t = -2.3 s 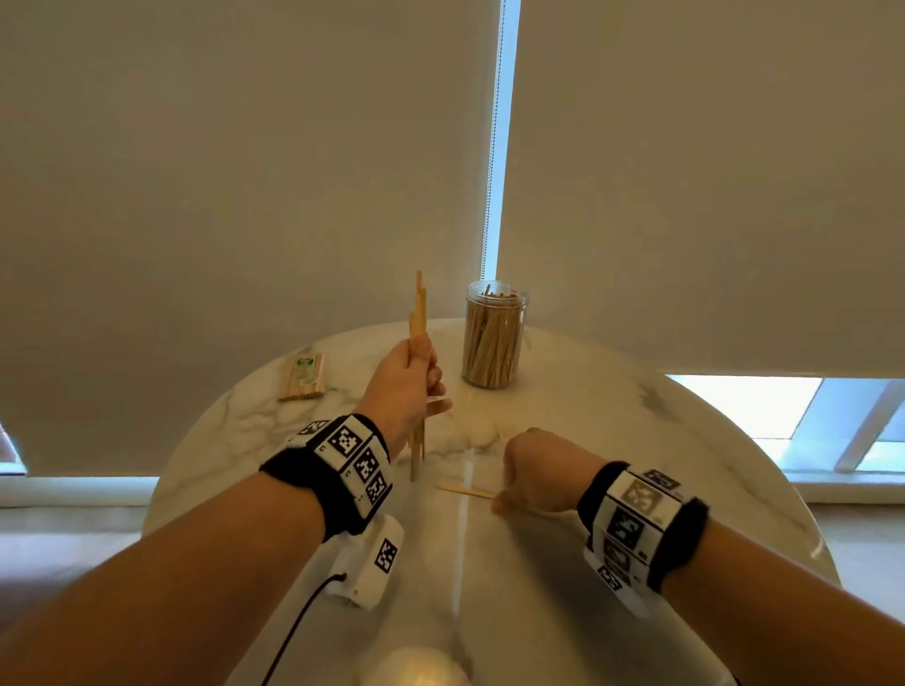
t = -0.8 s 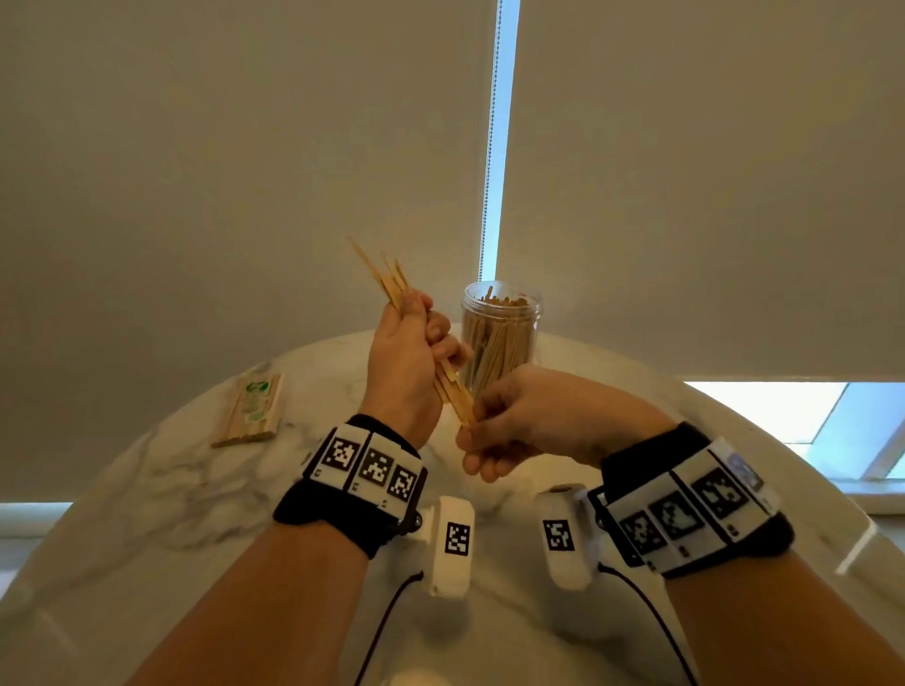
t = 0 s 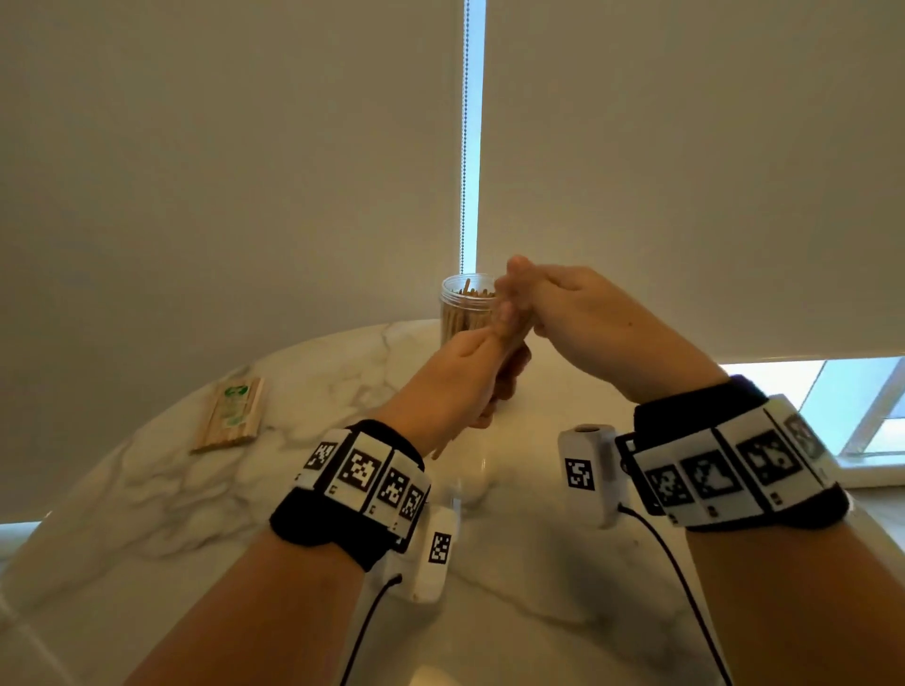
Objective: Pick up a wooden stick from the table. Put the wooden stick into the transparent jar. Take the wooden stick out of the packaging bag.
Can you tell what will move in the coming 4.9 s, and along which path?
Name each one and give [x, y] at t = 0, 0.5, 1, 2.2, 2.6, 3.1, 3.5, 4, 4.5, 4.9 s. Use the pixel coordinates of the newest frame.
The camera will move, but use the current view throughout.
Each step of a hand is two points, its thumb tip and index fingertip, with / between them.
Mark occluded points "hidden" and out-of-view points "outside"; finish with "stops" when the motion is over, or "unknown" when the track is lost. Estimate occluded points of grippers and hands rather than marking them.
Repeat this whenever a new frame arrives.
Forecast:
small bunch of wooden sticks: [478, 371] [427, 308] [458, 316] [561, 275] [481, 286] hidden hidden hidden hidden hidden
left hand: [514, 295]/[520, 368] [415, 271]/[439, 283] [413, 253]/[456, 275] [510, 307]/[421, 263] [516, 323]/[452, 281] [507, 330]/[445, 285] [510, 323]/[452, 283] [513, 326]/[451, 283] [509, 328]/[446, 285] [513, 332]/[440, 290]
right hand: [515, 253]/[499, 305] [461, 380]/[460, 387] [475, 348]/[471, 363] [590, 261]/[576, 294] [480, 258]/[494, 261] [457, 291]/[452, 297] [460, 282]/[463, 286] [473, 275]/[476, 283] [468, 276]/[470, 278] [466, 264]/[463, 279]

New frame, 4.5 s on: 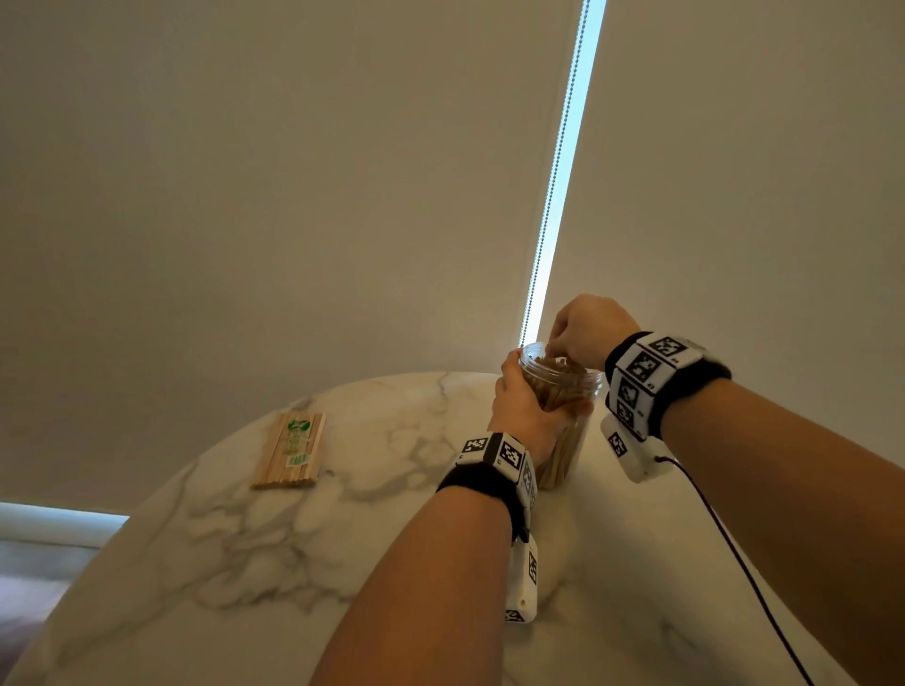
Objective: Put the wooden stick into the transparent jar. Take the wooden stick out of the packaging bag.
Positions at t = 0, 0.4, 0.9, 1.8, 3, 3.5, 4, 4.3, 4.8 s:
thick bundle of wooden sticks: [290, 451] [290, 451] [361, 448] [517, 443] [513, 481] [516, 460] [481, 460] [499, 470] [428, 413]
clear plastic packaging bag with green label: [290, 451] [290, 451] [361, 448] [517, 443] [513, 481] [516, 460] [481, 460] [499, 470] [434, 421]
left hand: [592, 408]/[525, 350] [603, 417]/[517, 355] [317, 456]/[309, 420] [530, 437]/[461, 416] [572, 480]/[559, 458] [579, 466]/[565, 449] [532, 450]/[526, 442] [502, 440]/[517, 436] [445, 390]/[450, 373]
right hand: [551, 346]/[552, 347] [555, 336]/[546, 348] [647, 541]/[641, 566] [593, 499]/[586, 491] [600, 504]/[604, 525] [616, 493]/[618, 502] [583, 524]/[586, 512] [592, 547]/[577, 553] [633, 490]/[610, 524]

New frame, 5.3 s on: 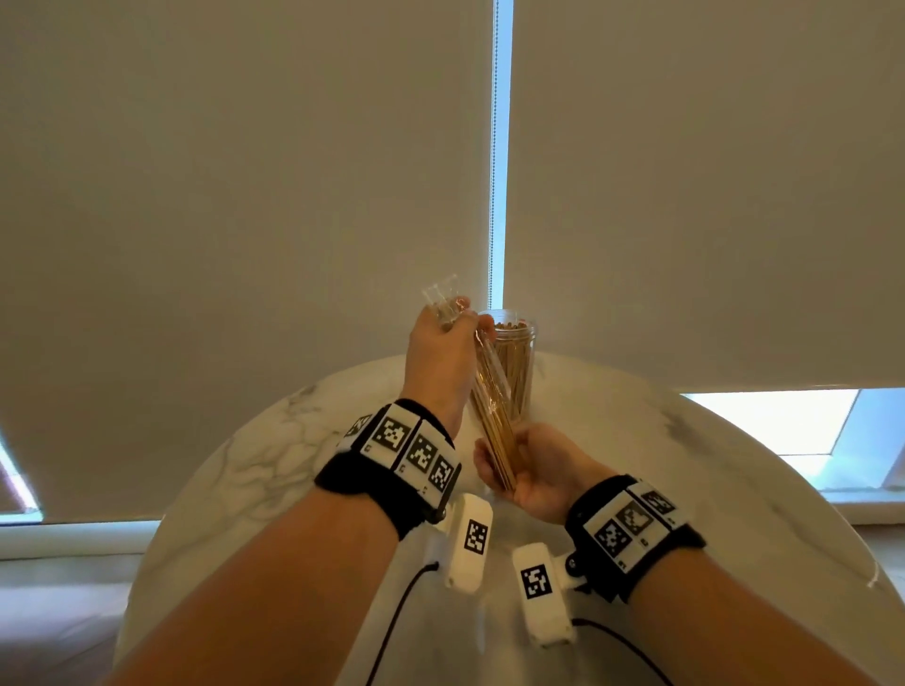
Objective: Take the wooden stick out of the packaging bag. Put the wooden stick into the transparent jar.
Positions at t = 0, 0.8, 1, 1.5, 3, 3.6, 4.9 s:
thick bundle of wooden sticks: [492, 410] [492, 405] [491, 405] [489, 406] [510, 400] [504, 387] [543, 395]
clear plastic packaging bag with green label: [474, 351] [484, 331] [485, 327] [482, 328] [462, 355] [460, 349] [351, 443]
left hand: [470, 311]/[473, 299] [476, 273]/[490, 301] [479, 270]/[490, 287] [472, 307]/[483, 296] [453, 330]/[450, 336] [449, 315]/[451, 334] [356, 352]/[324, 355]
right hand: [498, 440]/[472, 442] [502, 425]/[476, 453] [503, 423]/[476, 451] [502, 425]/[474, 453] [551, 381]/[520, 442] [542, 365]/[525, 433] [570, 384]/[572, 440]

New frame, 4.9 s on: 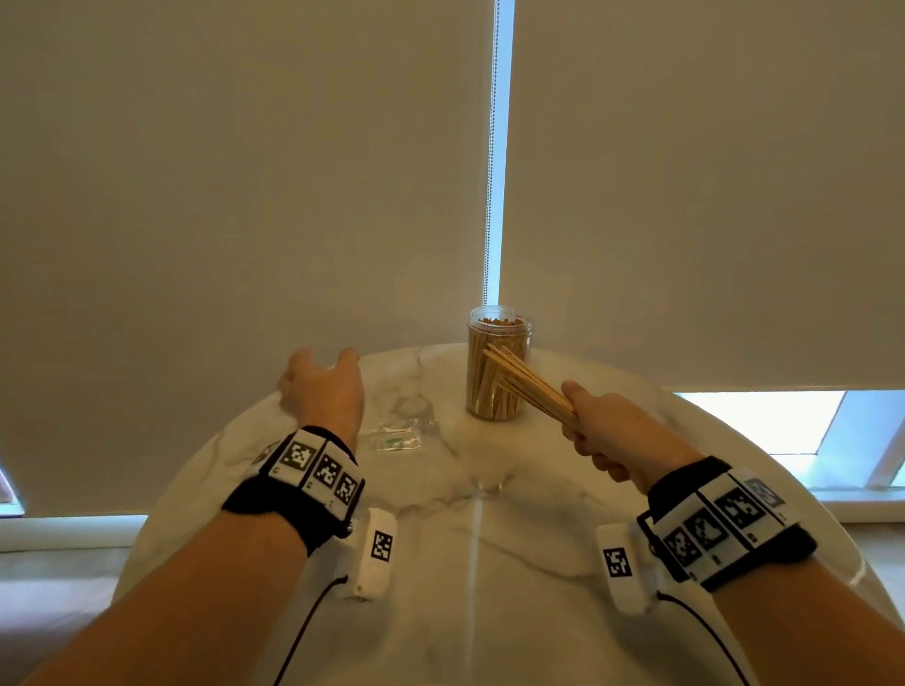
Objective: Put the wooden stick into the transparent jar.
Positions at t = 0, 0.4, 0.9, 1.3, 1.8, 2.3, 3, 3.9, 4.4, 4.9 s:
thick bundle of wooden sticks: [540, 392] [485, 402] [483, 381] [492, 364] [498, 369] [493, 369] [526, 296] [502, 302] stops
left hand: [352, 346]/[319, 349] [474, 354]/[481, 380] [473, 344]/[469, 374] [450, 295]/[484, 323] [489, 327]/[489, 358] [481, 320]/[482, 361] [540, 335]/[468, 297] [531, 342]/[483, 304] stops
right hand: [567, 381]/[568, 438] [501, 378]/[506, 426] [504, 346]/[502, 391] [524, 337]/[530, 382] [514, 326]/[527, 377] [510, 333]/[521, 385] [540, 266]/[557, 282] [495, 276]/[529, 281] [497, 291]/[518, 288] [493, 285]/[501, 284]

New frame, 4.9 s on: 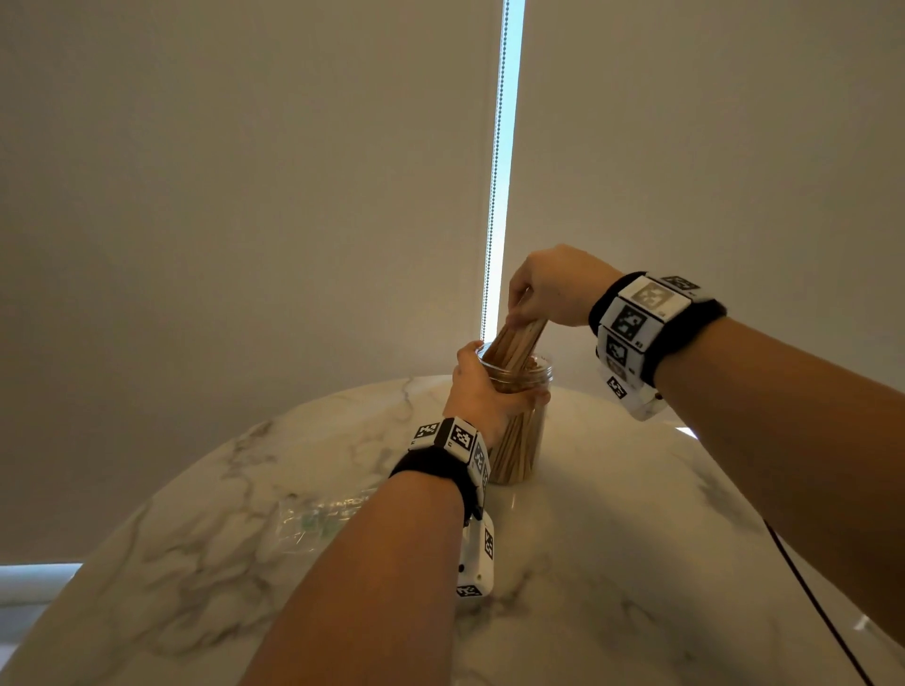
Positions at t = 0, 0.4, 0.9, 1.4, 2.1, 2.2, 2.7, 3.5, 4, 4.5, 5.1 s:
thick bundle of wooden sticks: [518, 341] [521, 344] [515, 350] [515, 360] [508, 361] [507, 363] [505, 359] [506, 369] [507, 381] hidden hidden
right hand: [506, 319]/[515, 317] [505, 325]/[520, 319] [498, 338]/[513, 331] [489, 340]/[500, 340] [506, 333]/[496, 332] [512, 346]/[496, 342] [481, 301]/[491, 331] [492, 340]/[494, 342] [494, 353]/[485, 355] [507, 344]/[499, 343] [496, 359]/[498, 364]

